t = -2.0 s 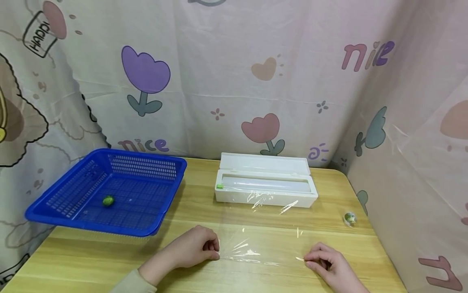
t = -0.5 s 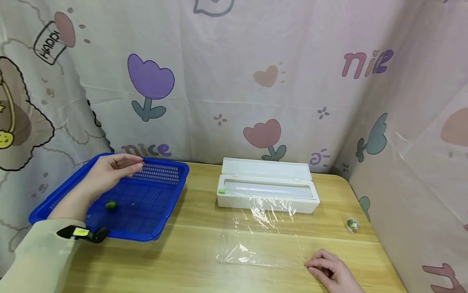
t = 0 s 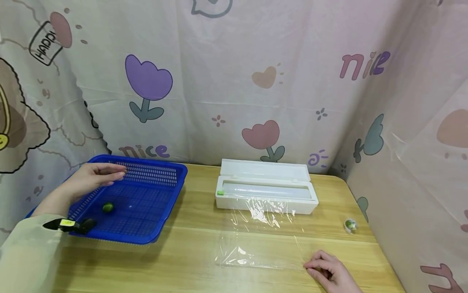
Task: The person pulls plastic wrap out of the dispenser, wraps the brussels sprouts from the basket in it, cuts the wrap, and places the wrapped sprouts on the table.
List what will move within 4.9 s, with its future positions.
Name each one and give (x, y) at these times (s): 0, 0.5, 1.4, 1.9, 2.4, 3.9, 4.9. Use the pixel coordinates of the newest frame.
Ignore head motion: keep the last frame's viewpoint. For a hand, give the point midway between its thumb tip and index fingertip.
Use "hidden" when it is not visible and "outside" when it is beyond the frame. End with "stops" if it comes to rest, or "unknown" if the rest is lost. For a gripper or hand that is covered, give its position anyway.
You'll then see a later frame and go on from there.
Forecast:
green brussels sprout: (108, 208) (108, 208) (109, 206) (108, 203) (109, 189) (198, 198) (259, 235)
left hand: (115, 172) (107, 189) (98, 208) (97, 206) (101, 190) (192, 201) (255, 240)

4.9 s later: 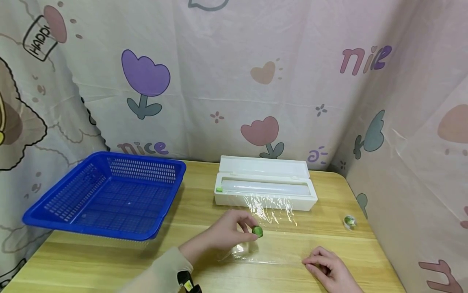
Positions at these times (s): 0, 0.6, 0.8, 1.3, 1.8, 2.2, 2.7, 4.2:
green brussels sprout: (257, 232) (264, 242) stops
left hand: (254, 237) (261, 248) (261, 247) (256, 243) (228, 253) (218, 263) (218, 257) (218, 239)
right hand: (302, 269) (302, 269) (302, 269) (303, 269) (302, 269) (302, 271) (303, 268) (302, 246)

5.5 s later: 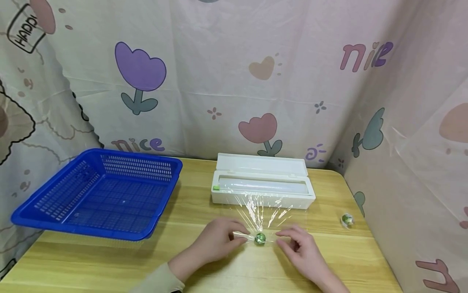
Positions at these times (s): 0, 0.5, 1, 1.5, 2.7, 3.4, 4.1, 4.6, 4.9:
green brussels sprout: (260, 238) (261, 238) (260, 231) (260, 228) (259, 218) stops
clear plastic wrap sheet: (261, 223) (261, 218) (261, 215) (260, 213) (260, 209) (259, 208) (259, 210) (254, 213) (253, 214)
left hand: (244, 240) (255, 244) (255, 236) (254, 230) (254, 223) (253, 220) (249, 211) (226, 195) (215, 187)
right hand: (273, 242) (256, 243) (257, 234) (254, 232) (255, 220) stops

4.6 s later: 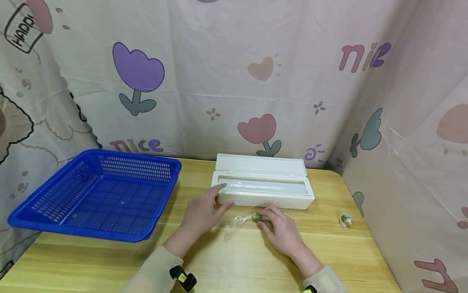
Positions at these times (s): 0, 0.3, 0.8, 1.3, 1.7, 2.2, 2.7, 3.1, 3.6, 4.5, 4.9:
left hand: (226, 195) (215, 187) stops
right hand: (254, 220) (255, 220) (258, 218) (252, 218) (246, 213) (237, 200) (223, 188) (215, 185) (210, 190) (214, 192) (218, 192)

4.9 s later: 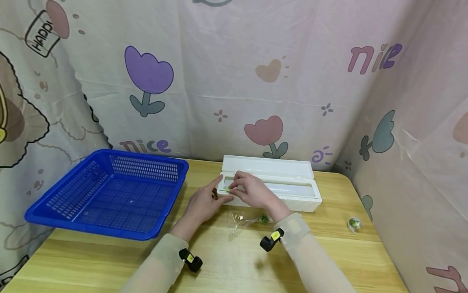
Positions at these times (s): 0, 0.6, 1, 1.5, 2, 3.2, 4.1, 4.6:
green slide cutter: (228, 190) (238, 190) (243, 191) (260, 192) (274, 193) (311, 196) (318, 197) (316, 196)
right hand: (224, 193) (234, 194) (240, 195) (257, 196) (272, 196) (310, 199) (318, 200) (315, 198)

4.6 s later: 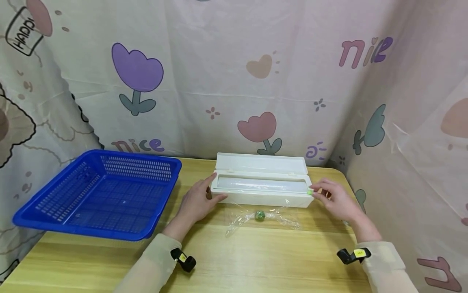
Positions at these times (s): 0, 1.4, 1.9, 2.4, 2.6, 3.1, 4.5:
left hand: (216, 184) (221, 199) (218, 216) (219, 237) (220, 241) (222, 237) (256, 221)
right hand: (308, 194) (301, 204) (303, 219) (300, 237) (299, 240) (295, 237) (257, 221)

